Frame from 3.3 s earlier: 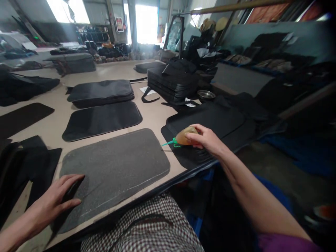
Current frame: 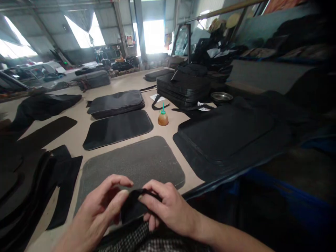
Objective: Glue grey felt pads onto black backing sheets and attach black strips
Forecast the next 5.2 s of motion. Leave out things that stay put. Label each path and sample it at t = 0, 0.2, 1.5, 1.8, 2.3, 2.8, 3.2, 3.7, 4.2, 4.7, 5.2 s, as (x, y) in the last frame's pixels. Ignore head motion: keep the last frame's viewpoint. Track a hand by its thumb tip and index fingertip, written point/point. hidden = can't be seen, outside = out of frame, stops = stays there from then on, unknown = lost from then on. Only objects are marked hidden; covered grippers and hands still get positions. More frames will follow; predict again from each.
black fabric strip: (133, 204) (152, 191) (160, 183) (153, 173) (151, 171) (151, 168) stops
black fabric strip: hidden hidden hidden hidden hidden hidden hidden hidden (62, 191) (56, 193) (32, 191)
left hand: (123, 198)/(130, 186) (150, 199)/(145, 167) (145, 151)/(144, 155) (142, 144)/(140, 146) (142, 142)/(140, 143) (142, 144)/(141, 145) (141, 145)/(142, 146) (91, 178)/(97, 171) (49, 225)/(58, 219) (55, 207)/(40, 217) (20, 191)/(12, 199)
right hand: (141, 196)/(139, 199) (154, 179)/(155, 188) (168, 183)/(164, 180) (165, 182)/(163, 182) (162, 182)/(161, 183) (162, 188)/(162, 188) (162, 189)/(161, 190) (164, 192)/(159, 188) (142, 197)/(135, 190) (134, 204)/(124, 198) (135, 207)/(121, 204)

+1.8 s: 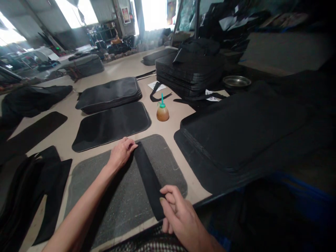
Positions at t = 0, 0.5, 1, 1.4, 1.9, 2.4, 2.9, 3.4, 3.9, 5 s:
black fabric strip: (150, 180) (148, 177) (148, 172) (147, 172) (146, 173) stops
black fabric strip: hidden hidden hidden hidden hidden (48, 202) (39, 206) (0, 214) outside outside
narrow black fabric strip: hidden hidden hidden hidden hidden hidden hidden hidden (47, 195) (60, 185)
left hand: (137, 145)/(134, 147) (137, 142)/(135, 143) (137, 144)/(137, 146) (136, 147)/(137, 148) (74, 192)/(82, 182) (34, 241)/(46, 231) (39, 222)/(23, 233) outside outside outside/(4, 246)
right hand: (162, 197)/(159, 195) (158, 198)/(157, 198) (158, 202)/(158, 202) (158, 202)/(157, 203) (160, 209)/(155, 200) (131, 224)/(123, 212) (120, 233)/(110, 222) (122, 236)/(107, 228) outside outside

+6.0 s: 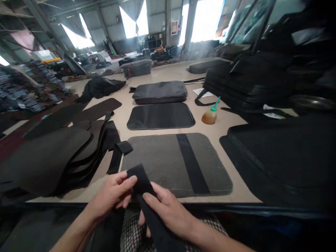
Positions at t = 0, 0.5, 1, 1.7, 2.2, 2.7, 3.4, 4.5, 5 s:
black fabric strip: (149, 203) (150, 167) (146, 158) (146, 160) (143, 161) (143, 163) (148, 168) (153, 167) (163, 148)
right hand: (144, 193)/(138, 195) (157, 184)/(155, 177) (146, 178)/(146, 178) (145, 179)/(146, 179) (143, 185)/(143, 186) (144, 187)/(144, 189) (146, 198)/(148, 199) (148, 208)/(149, 195) (258, 161)/(258, 153)

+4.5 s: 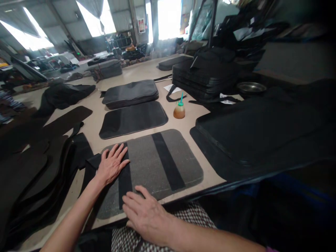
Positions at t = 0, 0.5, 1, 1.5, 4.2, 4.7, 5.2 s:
black fabric strip: (124, 178) (131, 156) (131, 156) (131, 156) hidden hidden hidden
black backing sheet with printed lettering: hidden (214, 153) (219, 154) (215, 136) (135, 173) (137, 173) (144, 169)
left hand: (126, 161)/(127, 149) (123, 155)/(123, 140) (162, 154)/(165, 138) (210, 148)/(201, 143) unknown
right hand: (124, 226)/(124, 210) (215, 147)/(215, 139) (230, 145)/(227, 149) (212, 155)/(206, 157) (187, 151)/(188, 148) (186, 153)/(189, 151) (186, 154)/(187, 151)

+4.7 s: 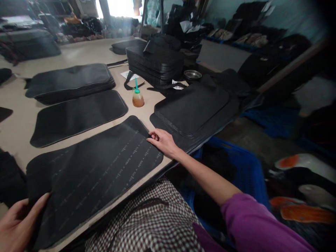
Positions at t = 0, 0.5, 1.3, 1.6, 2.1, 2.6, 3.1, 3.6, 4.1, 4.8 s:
black backing sheet with printed lettering: (96, 175) (106, 167) (107, 165) (111, 164) (113, 164) (111, 166) (110, 166) (110, 166) (112, 168) (112, 164)
right hand: (147, 140)/(149, 137) (147, 141)/(149, 137) (146, 141)/(149, 138) (147, 142)/(150, 137) (147, 143)/(151, 137) (146, 142)/(150, 137) (146, 141)/(145, 130) (147, 141)/(141, 138) (129, 140)/(128, 130) (130, 137)/(133, 123)

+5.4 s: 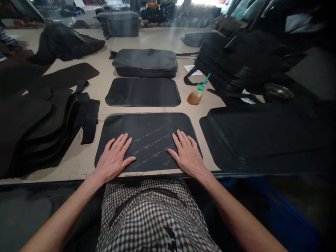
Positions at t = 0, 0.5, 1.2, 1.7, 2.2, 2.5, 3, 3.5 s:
black backing sheet with printed lettering: (149, 142) (148, 142) (153, 141) (152, 144) (149, 145) (147, 148) (154, 137) (153, 135)
left hand: (135, 158)/(133, 140) (150, 189)/(152, 162) (118, 142)/(120, 133) (115, 120)/(113, 115) (118, 120)/(111, 116) (117, 119)/(110, 118) (116, 114)/(116, 116) (116, 112)/(115, 116)
right hand: (169, 150)/(173, 135) (163, 173)/(161, 153) (187, 138)/(183, 130) (182, 117)/(182, 113) (181, 118)/(183, 114) (182, 119)/(184, 112) (180, 112)/(182, 113) (179, 111)/(182, 113)

